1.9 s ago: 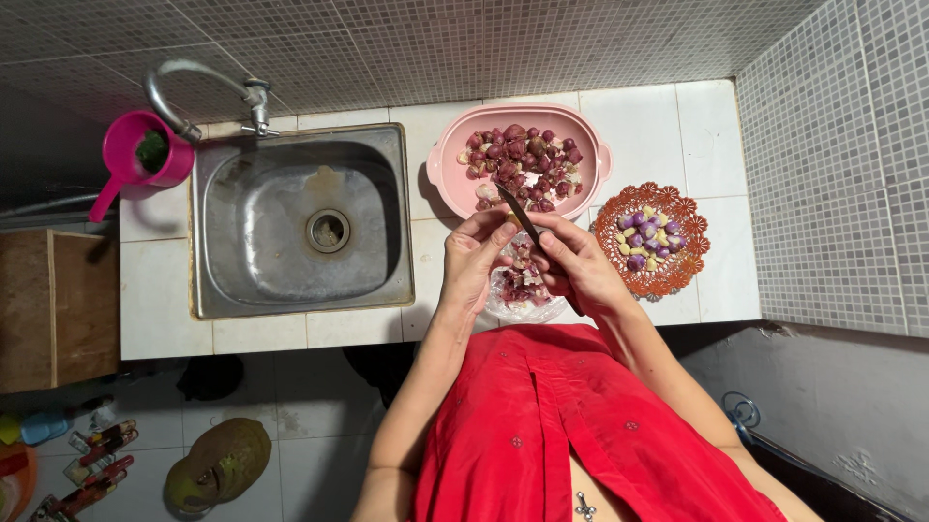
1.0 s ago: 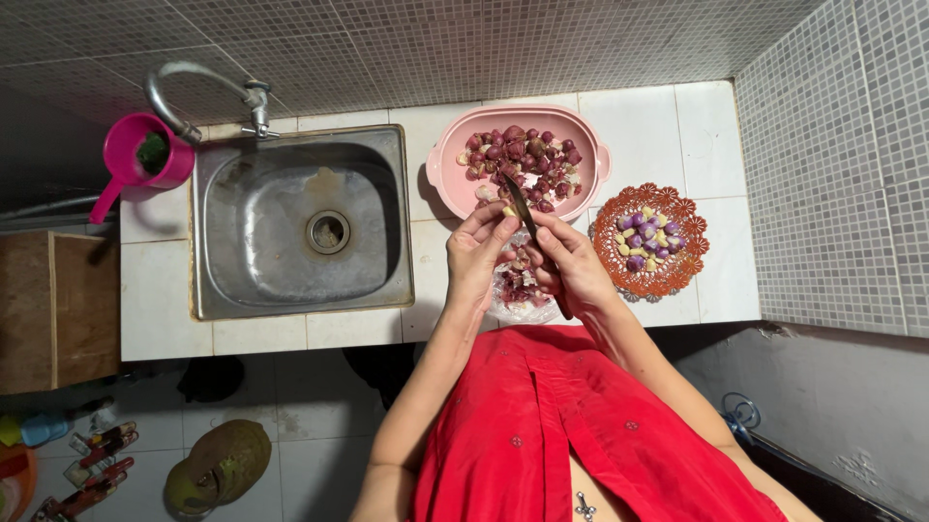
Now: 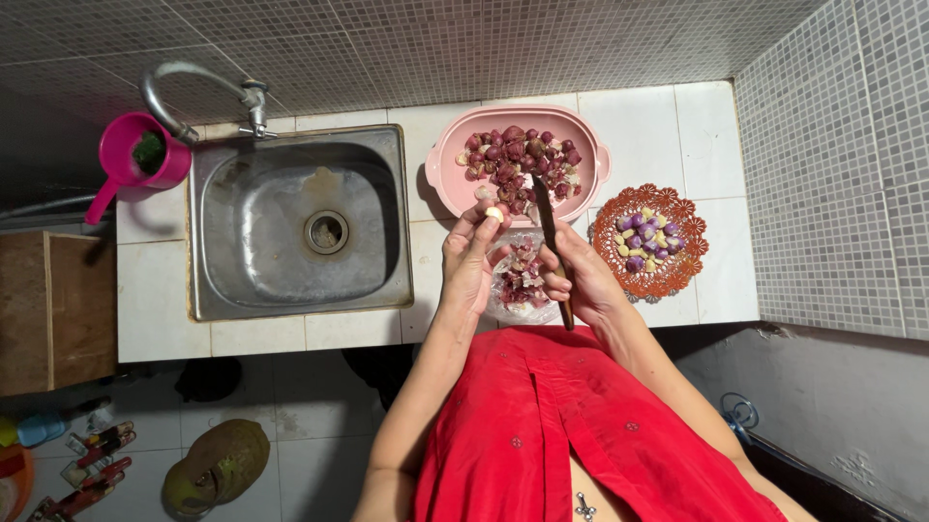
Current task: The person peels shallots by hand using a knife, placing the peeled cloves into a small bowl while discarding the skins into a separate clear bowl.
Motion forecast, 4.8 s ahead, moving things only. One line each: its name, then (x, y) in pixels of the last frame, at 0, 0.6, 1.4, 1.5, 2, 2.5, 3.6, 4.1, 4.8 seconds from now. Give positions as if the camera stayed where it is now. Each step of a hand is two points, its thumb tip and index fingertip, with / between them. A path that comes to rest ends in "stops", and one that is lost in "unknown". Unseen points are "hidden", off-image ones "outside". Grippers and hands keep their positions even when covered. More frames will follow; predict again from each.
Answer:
dark kitchen knife: (552, 246) (550, 276) (544, 238) (535, 236) (528, 238) (523, 239) (517, 236) (519, 235) (540, 249)
left hand: (491, 221)/(490, 204) (488, 222)/(484, 207) (491, 221)/(494, 197) (493, 219)/(497, 198) (498, 224)/(499, 203) (496, 226)/(501, 209) (495, 229)/(495, 205) (498, 232)/(497, 207) (503, 228)/(513, 208)
right hand: (559, 232)/(538, 220) (546, 275)/(537, 265) (551, 237)/(536, 219) (542, 236)/(528, 212) (524, 243)/(512, 213) (532, 241)/(513, 216) (528, 245)/(513, 220) (530, 246)/(514, 219) (550, 234)/(526, 222)

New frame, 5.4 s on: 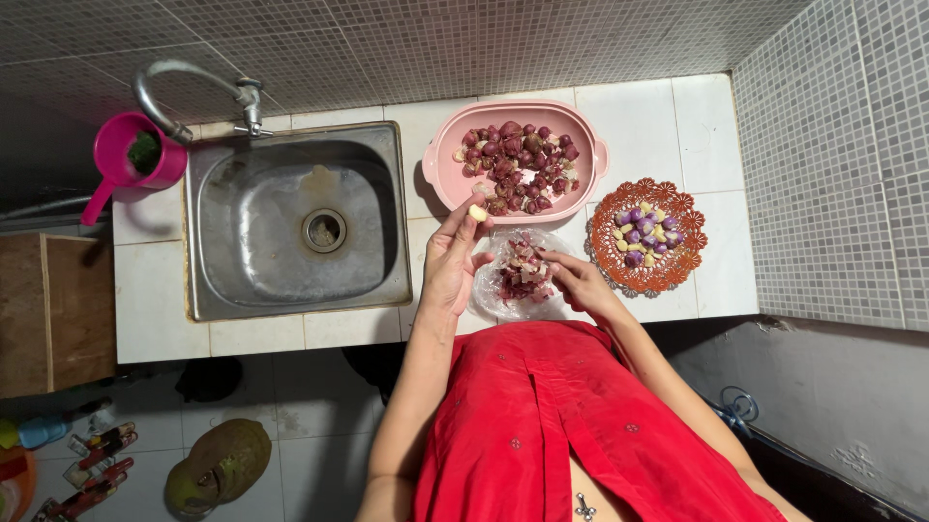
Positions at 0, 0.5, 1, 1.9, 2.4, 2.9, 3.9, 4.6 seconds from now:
dark kitchen knife: (549, 262) (546, 264) (550, 264) (567, 229) (656, 263) (764, 233) (685, 223) (632, 237)
pale garlic clove: (476, 213) (477, 215) (478, 214) (526, 229) (618, 250) (734, 206) (670, 225) hidden
left hand: (470, 220)/(476, 198) (472, 223)/(477, 199) (473, 222)/(477, 200) (520, 238)/(521, 217) (600, 256)/(603, 237) (618, 252)/(621, 238) (599, 237)/(601, 227) (582, 236)/(587, 223)
right hand: (550, 264)/(537, 253) (549, 269)/(534, 255) (544, 269)/(533, 264) (532, 234)/(536, 229) (624, 254)/(628, 253) (740, 210)/(742, 211) (668, 226)/(673, 229) (641, 244)/(640, 237)

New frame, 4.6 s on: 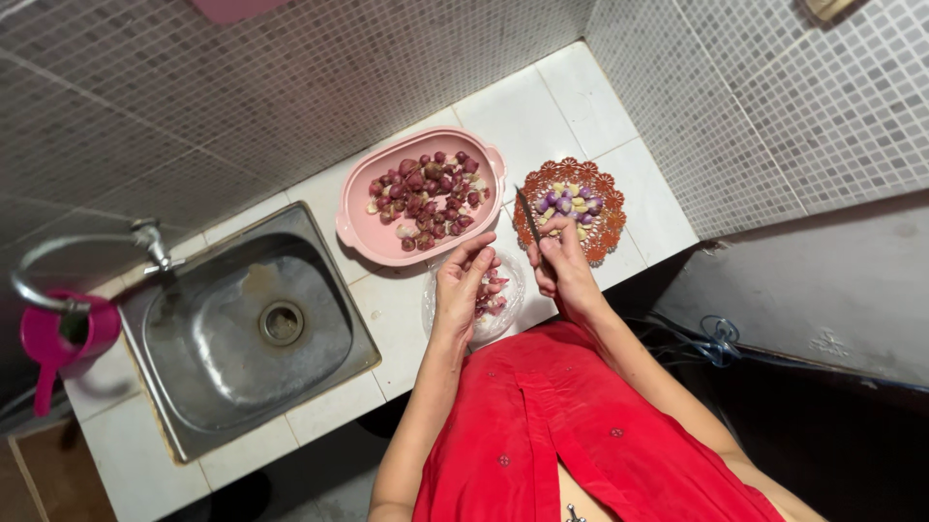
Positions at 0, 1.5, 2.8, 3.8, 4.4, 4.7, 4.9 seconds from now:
dark kitchen knife: (536, 236) (428, 214) (398, 209) (445, 223) (441, 235) (448, 228) (455, 218)
tan garlic clove: hidden hidden (381, 225) (408, 252) (409, 254) (406, 249) (403, 249)
tan garlic clove: hidden hidden (384, 225) (411, 247) (418, 254) (420, 250) (428, 235)
left hand: (489, 253)/(492, 238) (380, 293)/(379, 281) (371, 279)/(373, 268) (416, 260)/(401, 237) (422, 262)/(408, 244) (415, 259)/(406, 241) (406, 261)/(404, 243)
right hand: (544, 240)/(543, 233) (413, 224)/(417, 222) (380, 224)/(382, 216) (422, 249)/(420, 233) (432, 255)/(425, 248) (437, 246)/(428, 241) (442, 227)/(431, 226)

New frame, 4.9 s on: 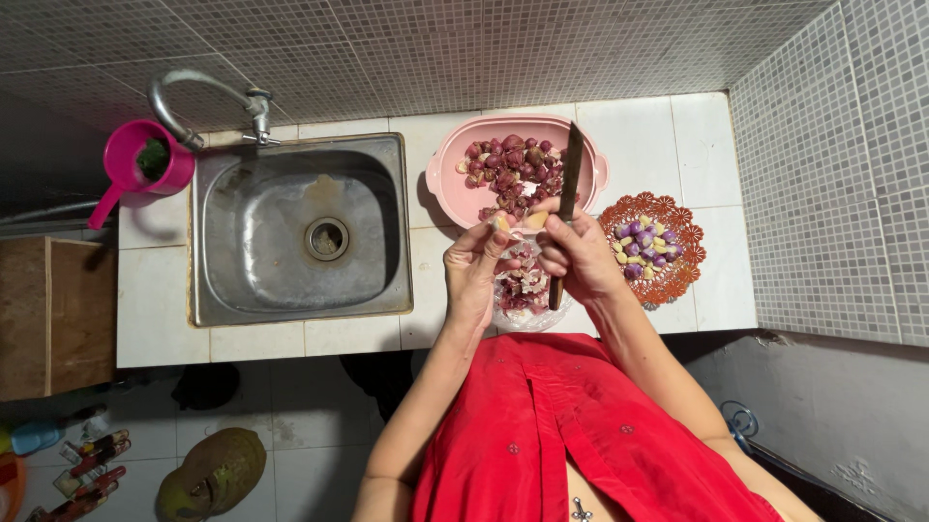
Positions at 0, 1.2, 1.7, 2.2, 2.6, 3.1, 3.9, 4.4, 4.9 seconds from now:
dark kitchen knife: (566, 215) (529, 194) (542, 199) (526, 237) (526, 239) (526, 239) (550, 240) stops
tan garlic clove: (501, 223) (480, 219) (491, 222) (512, 221) (510, 221) (513, 221) (527, 229) stops
tan garlic clove: (536, 220) (520, 201) (516, 200) (516, 200) (516, 200) (516, 200) hidden hidden hidden
left hand: (500, 236)/(503, 217) (479, 230)/(482, 210) (482, 229)/(487, 219) (502, 234)/(506, 219) (506, 234)/(505, 218) (507, 232)/(505, 222) (519, 232)/(527, 222) (509, 222)/(521, 210) (510, 230)/(528, 218)
right hand: (551, 218)/(538, 212) (520, 199)/(524, 193) (543, 206)/(532, 176) (531, 248)/(522, 216) (530, 249)/(522, 215) (529, 246)/(521, 212) (559, 236)/(543, 232) (556, 234)/(541, 226) (563, 229)/(540, 231)

